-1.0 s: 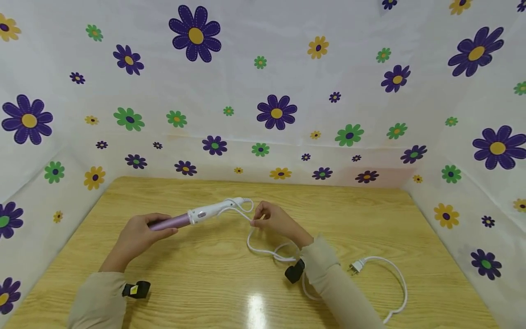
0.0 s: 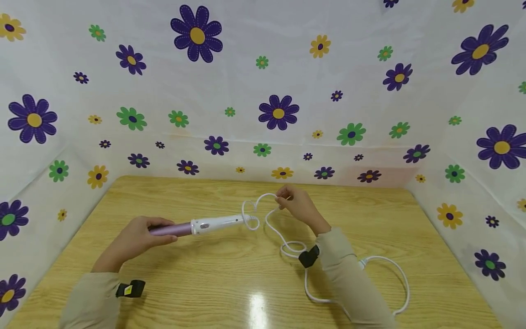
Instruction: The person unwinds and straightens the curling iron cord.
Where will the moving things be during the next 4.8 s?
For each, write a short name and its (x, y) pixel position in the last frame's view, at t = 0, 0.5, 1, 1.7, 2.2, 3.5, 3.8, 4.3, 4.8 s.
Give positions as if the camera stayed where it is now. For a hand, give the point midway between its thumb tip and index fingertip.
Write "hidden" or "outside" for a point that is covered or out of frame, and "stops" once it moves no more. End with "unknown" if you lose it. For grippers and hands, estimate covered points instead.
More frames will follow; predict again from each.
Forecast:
white and purple curling iron: (197, 227) (170, 226) (148, 230) (147, 241) (147, 241) (147, 240) (145, 237) stops
white power cord: (289, 250) (296, 251) (296, 249) (286, 252) (286, 252) (283, 229) (285, 220) (284, 211) (282, 211)
left hand: (180, 229) (157, 230) (135, 235) (137, 246) (150, 227) (184, 227) (180, 224) (178, 221) (175, 214)
right hand: (276, 197) (295, 202) (295, 209) (294, 214) (316, 237) (334, 241) (344, 222) (356, 218) (354, 217)

